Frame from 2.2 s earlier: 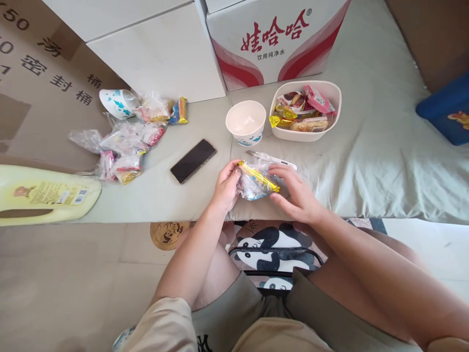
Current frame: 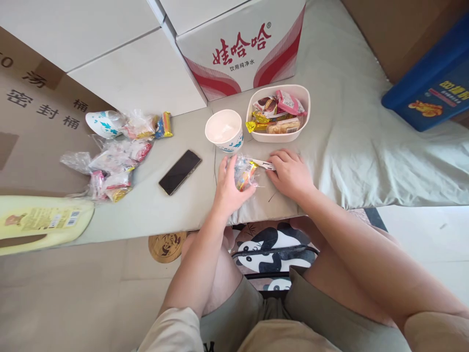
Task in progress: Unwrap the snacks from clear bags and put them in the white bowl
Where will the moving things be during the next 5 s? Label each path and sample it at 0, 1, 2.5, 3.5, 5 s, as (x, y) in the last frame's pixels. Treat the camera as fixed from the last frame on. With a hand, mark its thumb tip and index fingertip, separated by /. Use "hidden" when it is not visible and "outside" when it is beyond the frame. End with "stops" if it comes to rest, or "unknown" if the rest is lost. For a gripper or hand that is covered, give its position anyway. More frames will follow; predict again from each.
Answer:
clear plastic bag: (245, 173) (236, 174) (219, 194) (206, 177) (175, 177)
gold-wrapped snack bar: (247, 176) (247, 177) (287, 180) (245, 197) (275, 106)
light blue snack packet: hidden (235, 174) (233, 187) hidden hidden
white utility knife: (264, 164) (277, 180) (311, 154) stops
left hand: (253, 186)/(236, 156) (247, 195)/(254, 194) (219, 190)/(212, 183) (201, 178)/(199, 181) (174, 179)/(169, 181)
right hand: (268, 169)/(266, 164) (292, 183)/(288, 189) (258, 181)/(267, 183) (224, 199)/(232, 184) (279, 115)/(292, 105)

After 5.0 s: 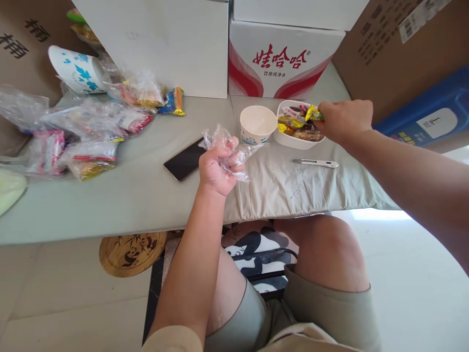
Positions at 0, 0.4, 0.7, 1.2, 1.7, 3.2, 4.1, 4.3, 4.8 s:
clear plastic bag: (231, 151) (230, 154) (230, 151) (243, 147) (258, 181) (270, 159) (265, 174) (270, 174) (281, 188)
gold-wrapped snack bar: (314, 114) (346, 98) (324, 120) (310, 117) stops
left hand: (231, 152)/(218, 155) (232, 154)/(219, 155) (235, 152)/(221, 154) (244, 151)/(233, 151) (260, 161)/(248, 169) (251, 150)/(254, 153) (232, 172)/(229, 160) (233, 170)/(231, 171) (240, 161)/(232, 169)
right hand: (312, 123)/(322, 118) (334, 107)/(343, 93) (319, 116)/(319, 113) (314, 123)/(308, 121) (299, 180)/(273, 159) (307, 164)/(288, 163) (305, 172)/(302, 158) (315, 166)/(312, 167) (319, 160)/(314, 164)

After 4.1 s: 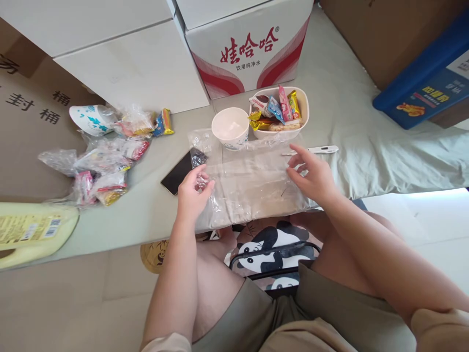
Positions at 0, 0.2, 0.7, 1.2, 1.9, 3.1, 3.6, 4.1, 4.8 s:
clear plastic bag: (245, 178) (250, 178) (265, 189) (263, 207) (264, 180) (247, 176) (253, 190) (255, 184) (254, 173)
left hand: (213, 182)/(209, 170) (213, 180)/(213, 181) (214, 172)/(210, 180) (239, 169)/(243, 174) (251, 173)/(249, 173) (240, 188)/(235, 174) (239, 173)/(231, 177) (244, 181)/(242, 175) (249, 178)/(246, 174)
right hand: (288, 169)/(283, 154) (297, 161)/(295, 161) (302, 153)/(300, 157) (262, 201)/(263, 201) (280, 167)/(282, 165) (263, 183)/(255, 169) (265, 182)/(262, 177) (258, 180)/(264, 181) (268, 181)/(266, 164)

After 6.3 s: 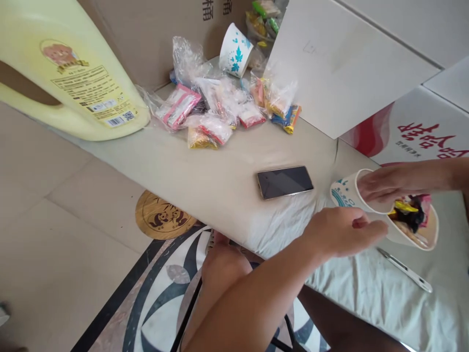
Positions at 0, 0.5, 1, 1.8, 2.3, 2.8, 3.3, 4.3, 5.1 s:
white utility knife: (407, 271) hidden hidden (408, 267) (413, 271) (444, 283) stops
clear plastic bag: (277, 93) (263, 96) (293, 140) (350, 227) (361, 233) (347, 234) (362, 237) (355, 253) (358, 272)
yellow snack pouch: (277, 104) (270, 105) (299, 146) (361, 232) (374, 237) (360, 240) (383, 247) (388, 263) (404, 275)
left hand: (389, 229)/(362, 239) (381, 257)/(358, 248) (366, 222)/(357, 230) (363, 238)/(354, 206) (370, 248)/(370, 207) (355, 234)/(347, 223) (335, 210)/(335, 200) (343, 230)/(345, 218) (379, 243)/(363, 240)

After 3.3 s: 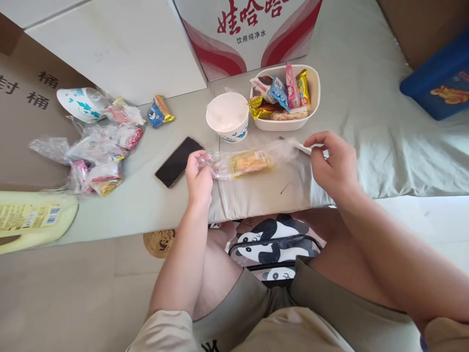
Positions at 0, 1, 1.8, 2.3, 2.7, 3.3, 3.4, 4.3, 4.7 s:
clear plastic bag: (249, 161) (250, 178) (242, 195) (230, 179) (237, 179) (250, 184) (252, 187) (262, 183) (244, 176)
yellow snack pouch: (249, 162) (256, 172) (257, 176) (269, 158) (331, 85) (309, 81) (308, 85) (310, 71) (310, 71)
left hand: (211, 162)/(205, 155) (224, 171)/(221, 161) (231, 166)/(228, 170) (217, 156)/(209, 173) (220, 158)/(213, 172) (232, 162)/(224, 175) (235, 164)/(226, 177) (234, 164)/(226, 175) (217, 156)/(212, 163)
right hand: (309, 149)/(299, 148) (276, 179)/(270, 179) (265, 180)/(252, 169) (276, 165)/(269, 157) (331, 87)/(326, 91) (305, 119)/(326, 86) (308, 119)/(325, 89) (310, 114)/(312, 97) (271, 184)/(260, 179)

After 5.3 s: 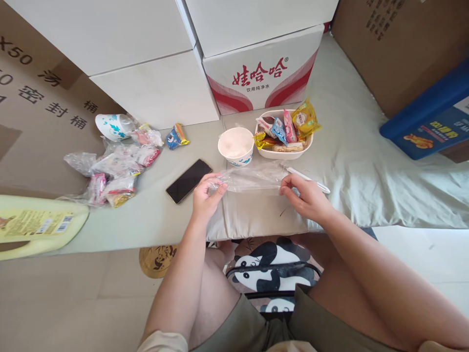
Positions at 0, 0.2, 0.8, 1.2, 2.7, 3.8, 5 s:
clear plastic bag: (253, 179) (246, 179) (248, 183) (249, 183) (256, 185) (265, 204) (262, 202)
left hand: (226, 184)/(224, 185) (216, 178)/(215, 179) (216, 180)/(218, 193) (216, 179)/(219, 186) (222, 189)/(220, 183) (260, 187)/(259, 183) (261, 183)/(264, 184)
right hand: (284, 188)/(283, 193) (278, 197)/(277, 186) (285, 185)/(284, 188) (283, 187)/(283, 188) (291, 185)/(282, 167) (266, 189)/(267, 164) (270, 183)/(266, 184)

